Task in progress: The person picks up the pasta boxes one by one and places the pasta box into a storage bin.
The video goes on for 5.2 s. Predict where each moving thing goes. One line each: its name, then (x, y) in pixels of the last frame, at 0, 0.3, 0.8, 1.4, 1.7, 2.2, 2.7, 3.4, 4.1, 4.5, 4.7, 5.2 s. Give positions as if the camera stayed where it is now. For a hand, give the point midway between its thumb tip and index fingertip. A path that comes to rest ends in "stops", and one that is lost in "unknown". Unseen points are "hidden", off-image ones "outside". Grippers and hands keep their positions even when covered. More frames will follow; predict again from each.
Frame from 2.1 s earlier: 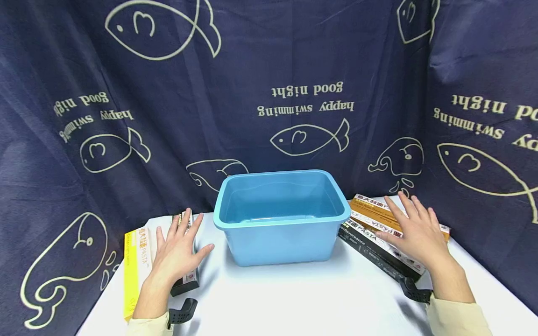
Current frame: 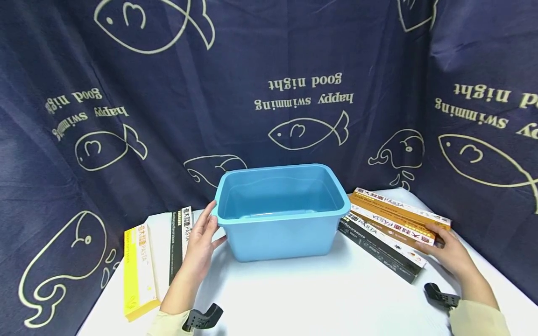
orange and white pasta box: (390, 228) (390, 224) (390, 226) (391, 223) (391, 220) (393, 220) (395, 218) (395, 208) (393, 188) (393, 182) (391, 179) (382, 172)
right hand: (426, 233) (427, 233) (425, 233) (427, 231) (428, 225) (429, 223) (429, 218) (441, 209) (447, 189) (452, 184) (452, 180) (446, 172)

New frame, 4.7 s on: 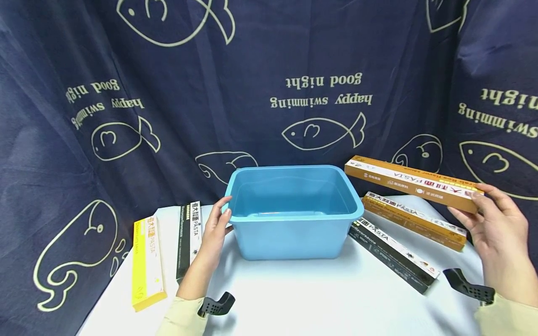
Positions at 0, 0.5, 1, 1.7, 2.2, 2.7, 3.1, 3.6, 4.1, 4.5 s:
orange and white pasta box: (410, 184) (402, 176) (380, 180) (352, 185) (333, 187) (317, 189) (307, 191) (295, 195) (290, 200) (291, 204)
right hand: (474, 188) (468, 180) (444, 179) (414, 179) (391, 178) (372, 177) (360, 174) (339, 176) (328, 179) (321, 183)

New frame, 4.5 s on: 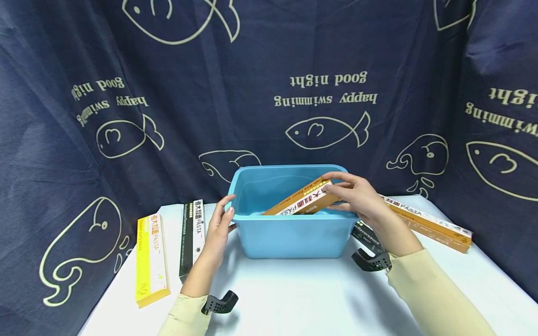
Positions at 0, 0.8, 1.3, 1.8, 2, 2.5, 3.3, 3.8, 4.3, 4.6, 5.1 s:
right hand: (324, 183) (315, 191) (320, 199) (328, 196) (331, 193) (344, 187) (376, 194) (391, 201) (401, 203) (410, 202) (420, 203)

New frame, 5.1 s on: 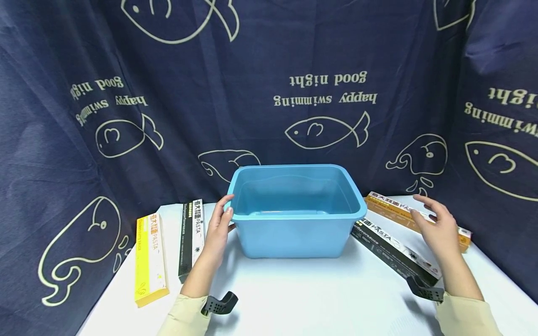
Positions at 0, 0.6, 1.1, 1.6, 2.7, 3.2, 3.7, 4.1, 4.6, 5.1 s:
right hand: (419, 202) (442, 210) (460, 222) (467, 233) (462, 233) (461, 237) (455, 237) (455, 238) (456, 235) (452, 227)

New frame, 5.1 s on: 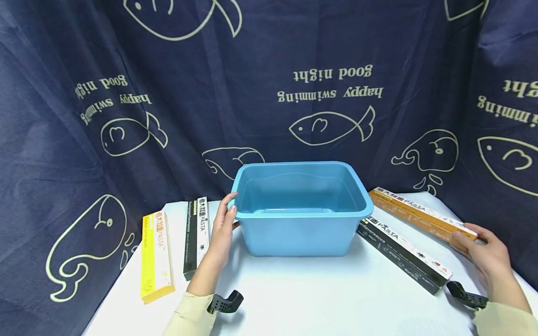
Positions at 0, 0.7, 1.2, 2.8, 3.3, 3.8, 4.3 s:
orange and white pasta box: (422, 218) (422, 214) (423, 211) (434, 186) (423, 178) (405, 175) (378, 171)
right hand: (463, 226) (470, 221) (472, 218) (498, 194) (497, 185) (478, 181) (445, 168)

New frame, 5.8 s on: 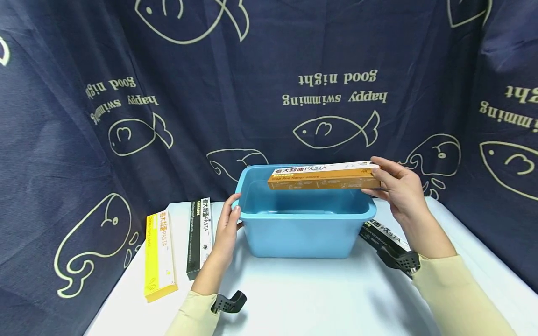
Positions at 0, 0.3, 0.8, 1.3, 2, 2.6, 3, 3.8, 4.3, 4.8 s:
orange and white pasta box: (324, 176) (316, 181) (306, 181) (298, 183) (292, 189) (290, 195) (290, 197) (296, 211) stops
right hand: (374, 163) (361, 163) (347, 160) (336, 159) (326, 161) (322, 169) (323, 169) (329, 165) (336, 162) (352, 163)

